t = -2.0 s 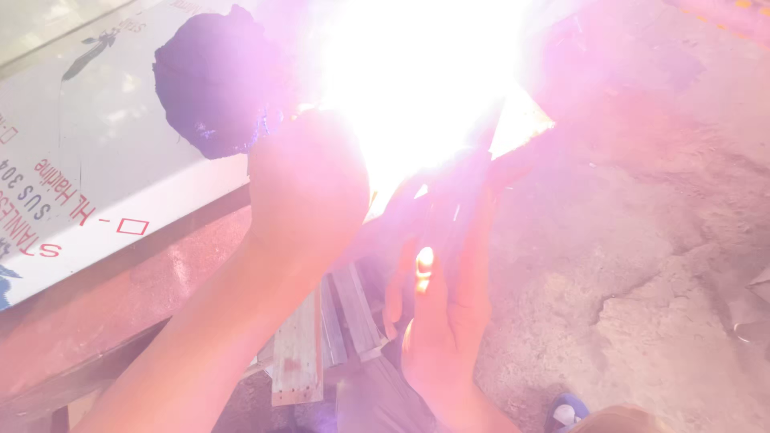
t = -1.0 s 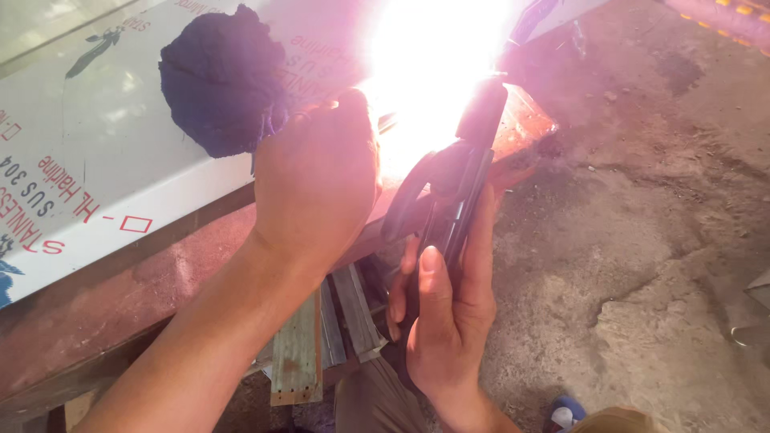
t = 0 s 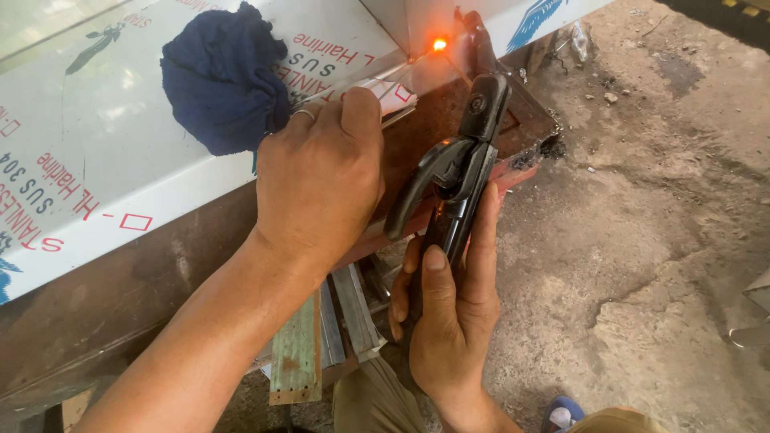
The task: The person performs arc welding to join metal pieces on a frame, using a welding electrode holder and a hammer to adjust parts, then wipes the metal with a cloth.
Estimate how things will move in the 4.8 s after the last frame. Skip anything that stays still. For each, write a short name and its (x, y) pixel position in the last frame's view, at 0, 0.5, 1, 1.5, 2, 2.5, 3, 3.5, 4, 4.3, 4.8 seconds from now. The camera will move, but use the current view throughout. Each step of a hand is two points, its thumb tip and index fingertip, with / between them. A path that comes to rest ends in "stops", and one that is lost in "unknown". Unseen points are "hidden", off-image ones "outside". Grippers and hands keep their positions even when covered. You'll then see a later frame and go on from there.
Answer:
left hand: (373, 131)/(354, 140) (354, 124)/(355, 132) (357, 149)/(353, 158) (354, 120)/(355, 128) (350, 156)/(350, 160) (355, 126)/(358, 131) (386, 139)/(359, 144) (361, 122)/(360, 123) (361, 141)/(357, 157) (364, 125)/(362, 123) (361, 133)/(359, 132)
right hand: (439, 253)/(494, 187) (444, 255)/(500, 190) (439, 250)/(491, 178) (443, 255)/(496, 189) (439, 250)/(485, 173) (447, 254)/(502, 186) (439, 248)/(495, 174) (447, 251)/(501, 183) (439, 248)/(494, 176) (444, 249)/(499, 177) (439, 247)/(494, 174)

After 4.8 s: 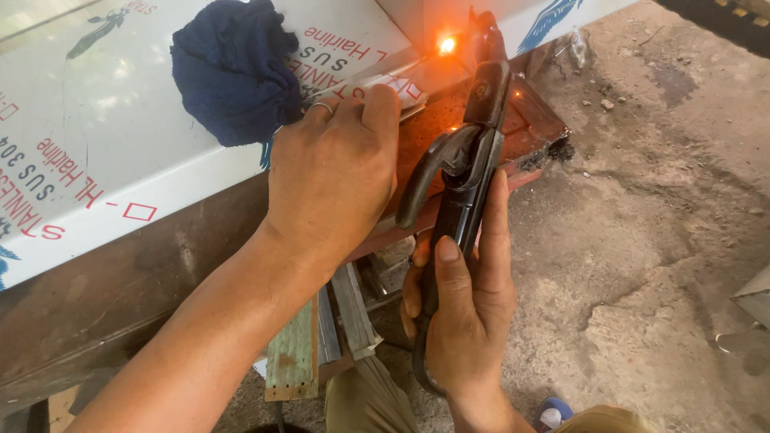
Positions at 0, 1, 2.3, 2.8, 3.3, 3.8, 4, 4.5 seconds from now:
left hand: (372, 129)/(371, 128) (374, 121)/(373, 120) (369, 138)/(372, 138) (372, 128)/(373, 118) (380, 121)/(378, 122) (377, 125)/(373, 120) (372, 156)/(369, 150) (373, 129)/(373, 116)

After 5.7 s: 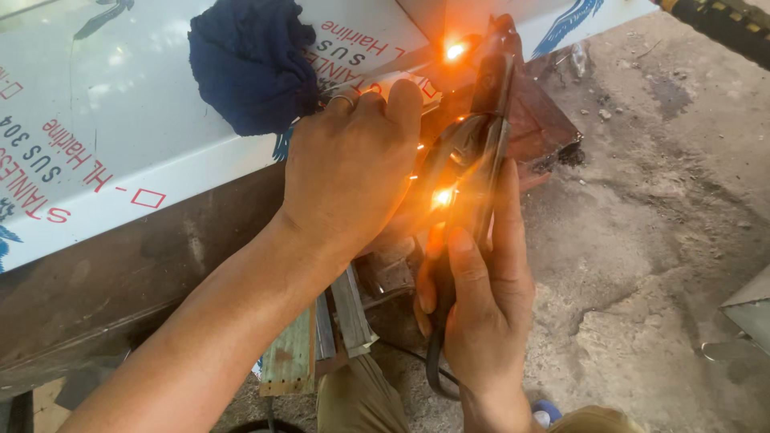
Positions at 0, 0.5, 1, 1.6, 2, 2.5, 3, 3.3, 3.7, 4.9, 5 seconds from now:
black electrode holder with cable: (476, 167) (472, 170) (473, 168) (475, 167) (477, 168) (475, 170) (476, 165) (475, 163) (477, 168) (605, 283) (598, 281)
short thin welding rod: (423, 67) (422, 69) (421, 71) (423, 70) (424, 70) (423, 71) (423, 71) (425, 70) hidden (411, 154) (415, 167)
left hand: (395, 119)/(392, 109) (392, 124)/(388, 122) (390, 129)/(395, 111) (428, 155)/(405, 149) (392, 125)/(393, 116) (399, 125)/(400, 120) (394, 126)/(392, 121) (396, 123)/(395, 117) (403, 128)/(395, 130) (387, 166)/(373, 176) (390, 176)/(375, 184)
right hand: (464, 240)/(511, 166) (455, 236)/(499, 165) (462, 239)/(510, 166) (462, 237)/(508, 159) (466, 240)/(515, 167) (464, 234)/(505, 155) (468, 237)/(512, 164) (464, 235)/(509, 160) (470, 245)/(513, 162) (622, 301)/(589, 284) (616, 296)/(583, 287)

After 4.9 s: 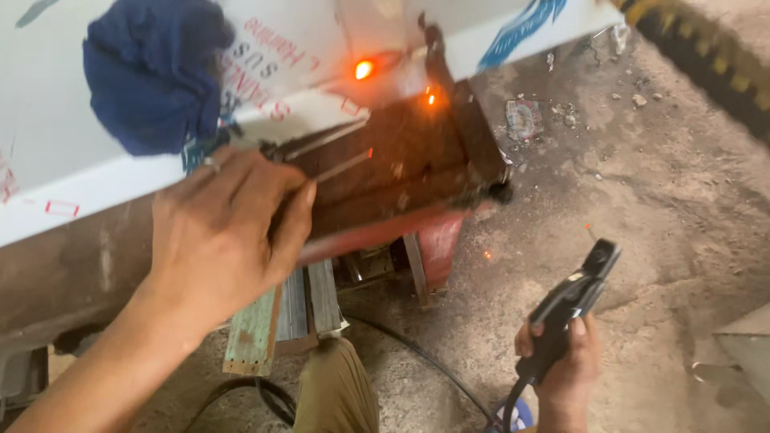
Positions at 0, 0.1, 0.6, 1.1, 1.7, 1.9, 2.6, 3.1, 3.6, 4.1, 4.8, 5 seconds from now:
black electrode holder with cable: (568, 307) (563, 302) (560, 402) outside outside (69, 253) outside hidden outside outside outside outside
short thin welding rod: (339, 168) (344, 182) (337, 183) (339, 188) hidden hidden hidden hidden hidden hidden hidden hidden
left hand: (304, 184)/(290, 193) (308, 195)/(291, 202) (320, 194)/(280, 203) outside outside outside outside unknown
right hand: (578, 329)/(553, 304) (575, 323)/(550, 304) (516, 405)/(531, 404) outside outside/(59, 321) (60, 357)/(114, 249) outside unknown

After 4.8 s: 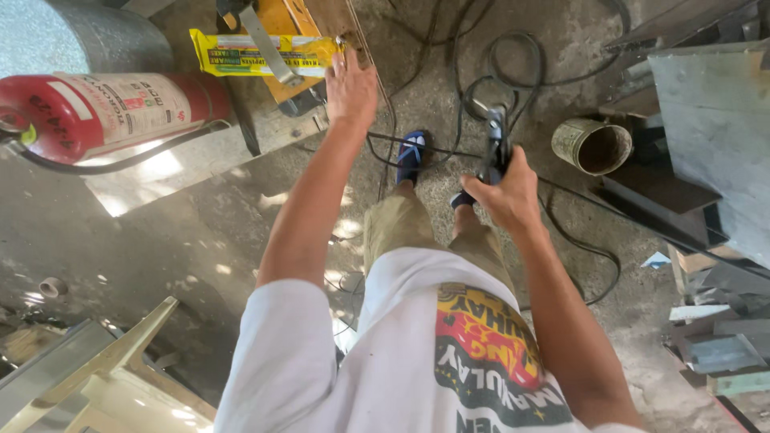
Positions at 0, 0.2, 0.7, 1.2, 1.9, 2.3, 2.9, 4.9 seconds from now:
black electrode holder with cable: (497, 148) (515, 165) (515, 153) (508, 156) (499, 144) (526, 154) (760, 229) outside
long welding electrode: hidden hidden hidden hidden (362, 47) (458, 67) outside hidden
left hand: (373, 79)/(368, 76) (357, 62)/(353, 50) (350, 55)/(339, 37) (350, 60)/(343, 46) (394, 76)/(393, 60) (379, 83)/(377, 74) outside unknown
right hand: (466, 180)/(497, 165) (483, 192)/(509, 180) (482, 183)/(514, 170) (474, 184)/(507, 171) (463, 175)/(498, 164) (486, 175)/(516, 160) (740, 222)/outside outside

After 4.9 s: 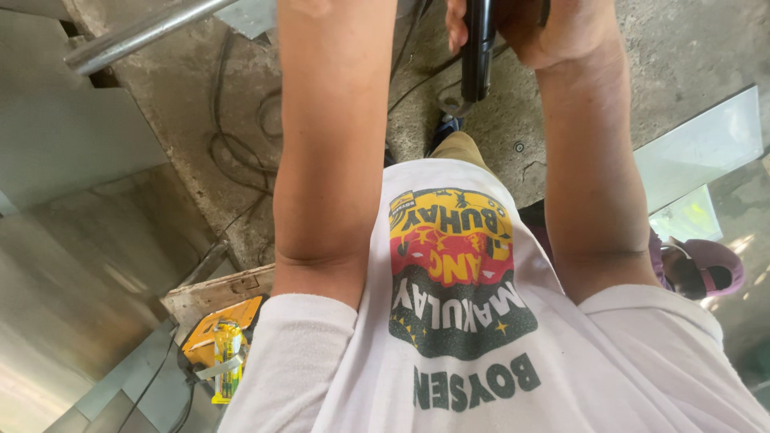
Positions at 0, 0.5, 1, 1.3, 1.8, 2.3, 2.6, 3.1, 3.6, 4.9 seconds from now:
black electrode holder with cable: (479, 24) outside outside outside outside outside outside outside outside outside
right hand: outside/(479, 9) outside outside outside outside outside outside outside outside outside

